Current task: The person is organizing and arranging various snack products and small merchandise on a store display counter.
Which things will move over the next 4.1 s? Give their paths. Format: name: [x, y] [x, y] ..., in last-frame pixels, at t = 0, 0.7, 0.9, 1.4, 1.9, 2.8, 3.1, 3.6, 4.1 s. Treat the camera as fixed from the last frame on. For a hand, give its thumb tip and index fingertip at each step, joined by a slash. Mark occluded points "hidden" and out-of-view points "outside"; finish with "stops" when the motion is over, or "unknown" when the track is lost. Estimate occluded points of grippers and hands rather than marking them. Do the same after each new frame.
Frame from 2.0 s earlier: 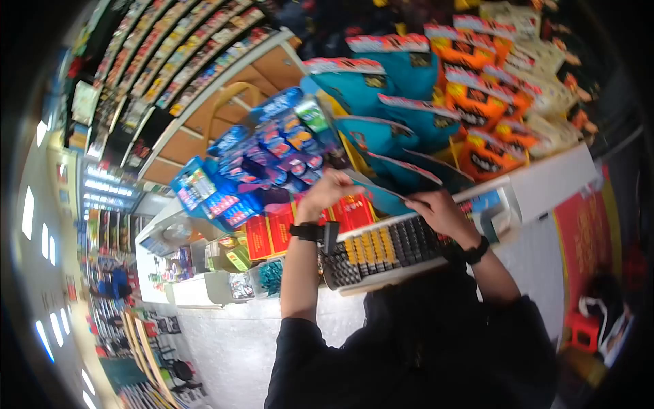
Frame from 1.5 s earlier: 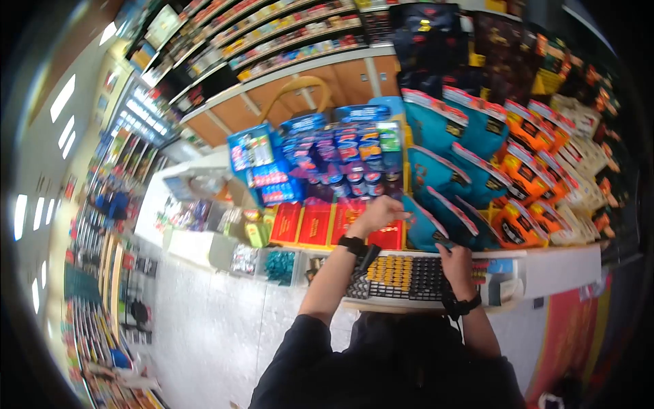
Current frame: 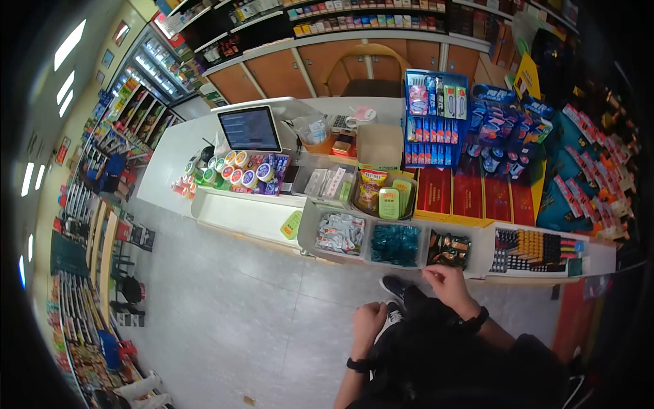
small green candy box: [388, 202] [390, 196] [388, 199] [373, 155] [371, 132] stops
small green candy box: hidden hidden hidden hidden hidden [381, 188] [381, 188] [392, 195] [382, 147]
left hand: [385, 302]/[379, 313] [380, 202]/[374, 200] [383, 194]/[380, 202] [375, 163]/[362, 151] [382, 136]/[370, 140] [379, 139]/[376, 141] [369, 151]/[371, 153] [384, 185]/[394, 197] [369, 147]/[379, 153]
right hand: [425, 274]/[426, 270] [397, 214]/[406, 195] [391, 209]/[402, 196] [373, 185]/[392, 160] [370, 151]/[383, 131] [381, 176]/[382, 169] [399, 183]/[398, 173] [395, 205]/[407, 196] [380, 178]/[399, 153]

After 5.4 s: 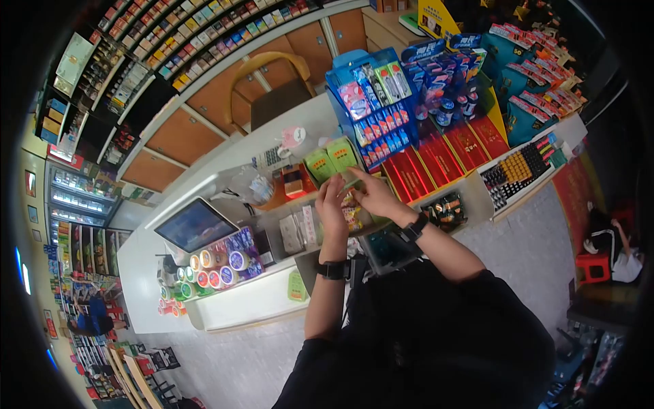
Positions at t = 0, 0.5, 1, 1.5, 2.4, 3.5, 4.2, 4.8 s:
small green candy box: hidden [379, 207] [371, 208] [339, 173] [346, 168] stops
small green candy box: hidden [376, 193] [376, 193] hidden hidden [380, 198] [370, 203] [327, 182]
left hand: [333, 178]/[338, 173] [376, 211]/[375, 210] [369, 211]/[367, 211] [345, 181]/[326, 176] [335, 175]/[330, 171] [367, 200]/[370, 199] [378, 219]/[363, 203] [344, 199]/[319, 180]
right hand: [357, 193]/[351, 168] [387, 215]/[387, 202] [385, 218]/[384, 198] [354, 202]/[356, 166] [360, 213]/[355, 179] [380, 213]/[383, 190] [385, 220]/[383, 193] [345, 215]/[341, 174]

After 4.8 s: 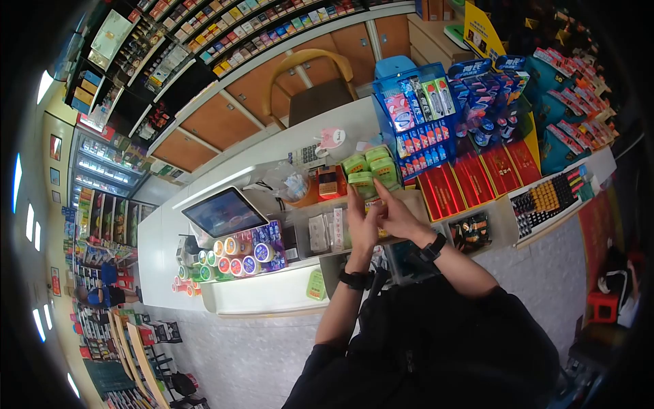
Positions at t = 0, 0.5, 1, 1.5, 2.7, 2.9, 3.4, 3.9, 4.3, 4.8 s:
small green candy box: [317, 285] [317, 285] [317, 285] [319, 283] [305, 282] [309, 267] [373, 187] [381, 182] [387, 177] [387, 179]
left hand: [376, 204]/[353, 182] [377, 200]/[356, 180] [320, 263]/[322, 256] [304, 296]/[304, 298] [292, 297]/[299, 293] [291, 285]/[292, 278] [368, 200]/[356, 184] [382, 190]/[376, 173] [382, 187]/[384, 173] [347, 244]/[341, 241]
right hand: [374, 220]/[375, 179] [372, 211]/[370, 185] [362, 207]/[362, 186] [318, 287]/[309, 277] [308, 284]/[303, 269] [320, 271]/[316, 251] [387, 203]/[393, 180] [387, 205]/[395, 189] [397, 203]/[404, 185] [426, 221]/[426, 212]

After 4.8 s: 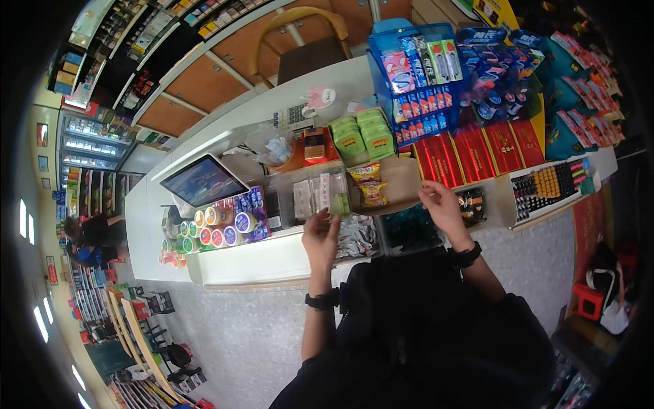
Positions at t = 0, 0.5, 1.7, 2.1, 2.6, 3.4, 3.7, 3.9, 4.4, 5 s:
small green candy box: [341, 203] [341, 200] [356, 149] [349, 144] [352, 153] [352, 153] hidden hidden hidden hidden
left hand: [333, 215]/[327, 211] [316, 198]/[325, 200] [326, 158]/[353, 159] [319, 157]/[353, 159] [345, 188]/[359, 194] [328, 267]/[331, 282] [277, 306]/[286, 318] [268, 315]/[277, 324] [266, 297]/[270, 308] [264, 282]/[268, 296]
right hand: [420, 194]/[422, 184] [336, 210]/[353, 205] [365, 149]/[363, 135] [358, 146]/[350, 140] [409, 185]/[408, 175] [377, 225]/[377, 220] [298, 280]/[299, 275] [277, 297]/[278, 291] [297, 285]/[298, 276] [295, 263]/[297, 253]

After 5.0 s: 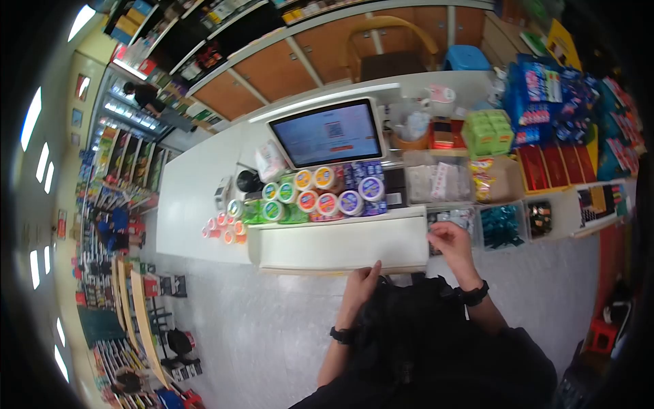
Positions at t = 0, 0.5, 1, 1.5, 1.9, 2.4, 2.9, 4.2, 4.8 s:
purple-lidded gum jar: [371, 189] [371, 190] [376, 197] [403, 232] [410, 229] stops
purple-lidded gum jar: [349, 202] [349, 202] [349, 202] [349, 202] [349, 202] [349, 202] [349, 202] [412, 252] [417, 251]
left hand: [379, 261]/[372, 280] [316, 259]/[316, 276] [286, 251]/[281, 268] [350, 251]/[358, 249] [394, 236]/[402, 229] [384, 231]/[390, 223] [344, 220]/[358, 221] [400, 243]/[403, 249] [337, 223]/[347, 225]
right hand: [428, 237]/[430, 227] [365, 209]/[362, 176] [363, 205]/[373, 181] [391, 238]/[407, 221] [402, 238]/[415, 218] [403, 238]/[416, 218] [347, 217]/[356, 189] [408, 265]/[418, 242] [347, 229]/[357, 204]

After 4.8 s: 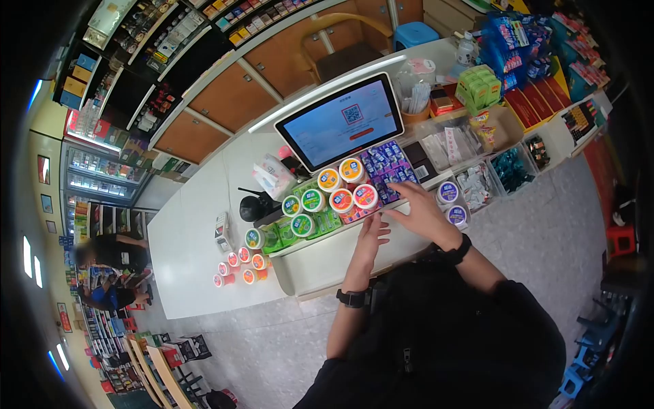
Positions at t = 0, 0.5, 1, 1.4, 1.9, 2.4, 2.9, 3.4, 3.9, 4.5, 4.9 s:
pink-lidded gum jar: [365, 196] [368, 201] [420, 211] [424, 207] stops
red-lidded gum jar: [341, 200] [341, 200] [341, 200] [341, 200] [341, 200] [340, 202] [378, 215] [429, 231] [437, 230] hidden hidden
orange-lidded gum jar: [352, 170] [352, 170] [352, 170] [352, 170] [352, 170] [352, 170] [352, 170] [352, 170] [352, 170] [352, 171] [354, 189]
left hand: [378, 213]/[383, 215] [352, 215]/[362, 211] [402, 212]/[410, 216] [411, 205]/[412, 213] [391, 212]/[397, 213] [332, 222]/[332, 214] [347, 235]/[360, 216] [419, 243]/[421, 233] [412, 235]/[411, 227] [350, 224]/[363, 218] [340, 219]/[350, 207]
right hand: [394, 215]/[395, 185] [366, 217]/[368, 190] [421, 224]/[425, 198] [424, 220]/[429, 198] [423, 221]/[426, 195] [345, 215]/[349, 187] [371, 229]/[380, 204] [427, 242]/[435, 222] [428, 237]/[434, 214] [344, 187]/[352, 158] [349, 202]/[357, 175]

